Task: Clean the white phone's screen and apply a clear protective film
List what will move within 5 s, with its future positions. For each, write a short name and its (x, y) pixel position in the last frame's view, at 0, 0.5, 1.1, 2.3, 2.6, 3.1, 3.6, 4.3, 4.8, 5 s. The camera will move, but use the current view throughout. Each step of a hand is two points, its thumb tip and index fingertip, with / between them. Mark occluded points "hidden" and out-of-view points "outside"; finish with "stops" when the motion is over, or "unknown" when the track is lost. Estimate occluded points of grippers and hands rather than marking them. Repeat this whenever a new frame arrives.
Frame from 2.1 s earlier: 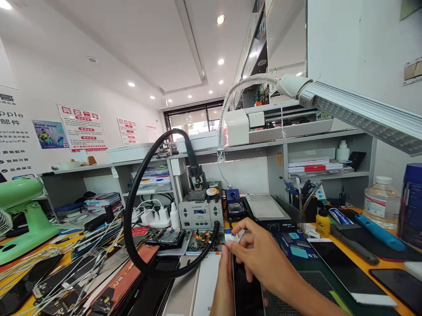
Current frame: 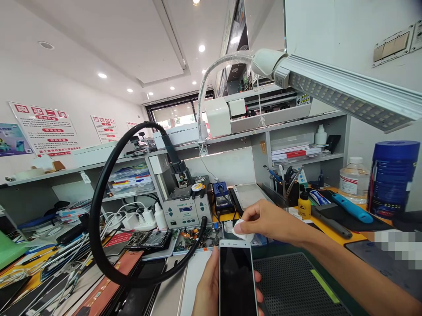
white smartphone: (237, 281) (234, 278) (230, 274) (219, 261) (219, 246) (213, 249) (215, 252) stops
white cleaning cloth: (242, 231) (248, 230) (244, 229) (232, 262) (233, 263) (226, 281) (214, 294) (244, 253) (231, 266) (233, 279)
left hand: (217, 245)/(260, 277) (215, 242)/(258, 275) (214, 240)/(250, 259) (204, 230)/(227, 233) (206, 219)/(225, 220) (195, 223)/(223, 227) (197, 227)/(223, 231) (197, 225)/(221, 229) stops
right hand: (235, 229)/(243, 237) (238, 224)/(251, 235) (238, 224)/(240, 231) (231, 258)/(228, 267) (233, 261)/(230, 270) (228, 282)/(221, 287) (217, 292)/(206, 298) (239, 243)/(236, 237) (230, 261)/(229, 261) (230, 270)/(235, 277)

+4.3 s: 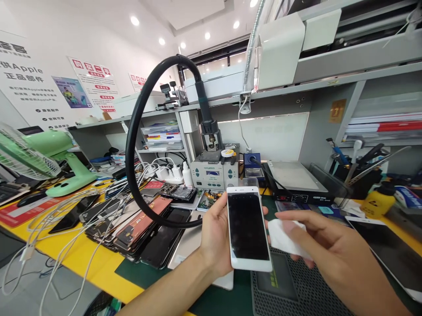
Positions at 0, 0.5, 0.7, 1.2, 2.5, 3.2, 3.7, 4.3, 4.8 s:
white smartphone: (247, 226) (246, 226) (245, 225) (248, 227) (246, 224) (247, 225) (239, 218) (237, 218) (244, 239)
white cleaning cloth: (285, 237) (264, 244) (262, 255) (255, 265) (259, 265) (241, 263) (252, 271) (275, 245) (283, 235)
left hand: (229, 191)/(259, 203) (229, 192)/(260, 200) (228, 192)/(259, 199) (229, 193)/(264, 210) (227, 193)/(264, 207) (228, 195)/(262, 207) (220, 190)/(252, 197) (224, 186)/(257, 203) (237, 197)/(271, 223)
right hand: (282, 224)/(274, 216) (267, 240)/(262, 237) (261, 247)/(265, 254) (257, 258)/(277, 267) (258, 258)/(261, 272) (237, 264)/(240, 251) (240, 268)/(243, 264) (267, 240)/(275, 247) (273, 225)/(273, 233)

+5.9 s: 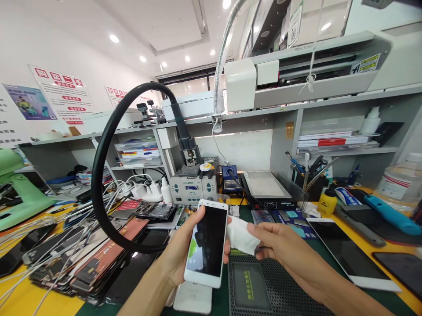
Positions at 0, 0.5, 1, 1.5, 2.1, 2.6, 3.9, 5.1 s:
white smartphone: (207, 241) (203, 238) (204, 238) (206, 246) (207, 250) (217, 257) (267, 287) (268, 289)
white cleaning cloth: (242, 236) (235, 232) (231, 225) (241, 230) (254, 237) (273, 234) (287, 230) (270, 248)
left hand: (205, 206)/(230, 222) (201, 204)/(226, 217) (199, 203)/(227, 216) (204, 207)/(230, 219) (211, 209)/(231, 223) (222, 224)/(240, 245) (230, 278)/(243, 296) (252, 232)/(249, 258)
right hand: (244, 222)/(246, 242) (250, 238)/(242, 224) (243, 245)/(248, 217) (249, 232)/(237, 229) (256, 230)/(253, 239) (269, 223)/(266, 227) (283, 218)/(282, 222) (270, 240)/(282, 238)

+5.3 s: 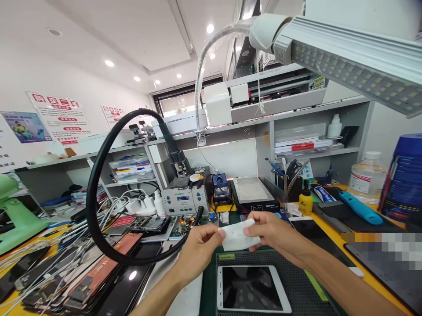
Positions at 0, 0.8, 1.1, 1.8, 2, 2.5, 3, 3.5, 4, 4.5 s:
white cleaning cloth: (239, 235) (227, 246) (224, 243) (229, 241) (228, 238) (226, 240) (230, 239) (230, 239) (230, 239) (229, 242)
left hand: (227, 229)/(225, 249) (214, 222)/(209, 231) (212, 222)/(210, 229) (220, 236)/(220, 233) (218, 233)/(220, 233) (215, 234)/(219, 239) (213, 237)/(220, 239) (214, 237)/(223, 238) (213, 235)/(221, 239) (213, 237)/(223, 243)
right hand: (241, 229)/(250, 230) (239, 216)/(235, 233) (232, 226)/(229, 238) (231, 228)/(228, 231) (232, 229)/(228, 229) (235, 230)/(230, 234) (238, 226)/(231, 223) (239, 223)/(231, 227) (240, 219)/(233, 225) (232, 229)/(230, 234)

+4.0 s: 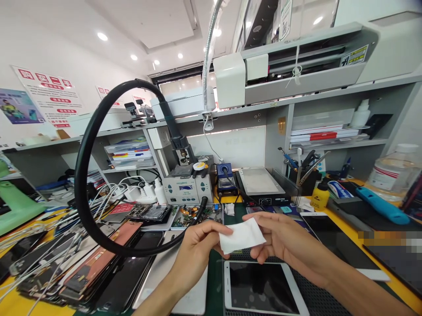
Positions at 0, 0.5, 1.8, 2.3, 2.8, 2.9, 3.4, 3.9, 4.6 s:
white cleaning cloth: (242, 236) (242, 240) (242, 246) (242, 258) (245, 265) (244, 266) (243, 264) (246, 270) (248, 280)
left hand: (223, 232)/(233, 237) (224, 234)/(235, 241) (221, 235)/(231, 233) (239, 239)/(236, 261) (242, 246)/(237, 265) (243, 246)/(238, 265) (238, 247)/(237, 261) (245, 256)/(239, 268) (248, 268)/(242, 279)
right hand: (252, 215)/(244, 220) (245, 225)/(241, 230) (247, 226)/(247, 227) (245, 238)/(243, 235) (240, 237)/(254, 259) (241, 242)/(256, 259) (243, 252)/(250, 253) (242, 254)/(248, 253) (246, 255)/(249, 256)

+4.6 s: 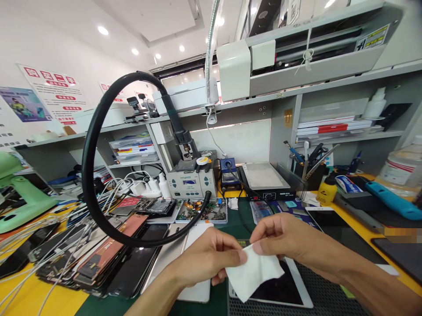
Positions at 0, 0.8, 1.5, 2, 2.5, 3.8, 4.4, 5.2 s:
white cleaning cloth: (253, 271) (238, 236) (243, 235) (244, 240) (244, 242) (242, 234) (241, 234) (241, 239)
left hand: (252, 260)/(246, 270) (238, 221)/(239, 233) (239, 225)/(242, 229) (232, 230)/(238, 234) (229, 228)/(234, 230) (241, 227)/(241, 241) (231, 230)/(237, 229) (227, 234)/(231, 233)
right hand: (251, 247)/(253, 249) (251, 208)/(241, 241) (242, 229)/(244, 241) (246, 229)/(237, 229) (246, 232)/(240, 238) (240, 228)/(240, 247) (243, 228)/(234, 227) (244, 237)/(242, 248)

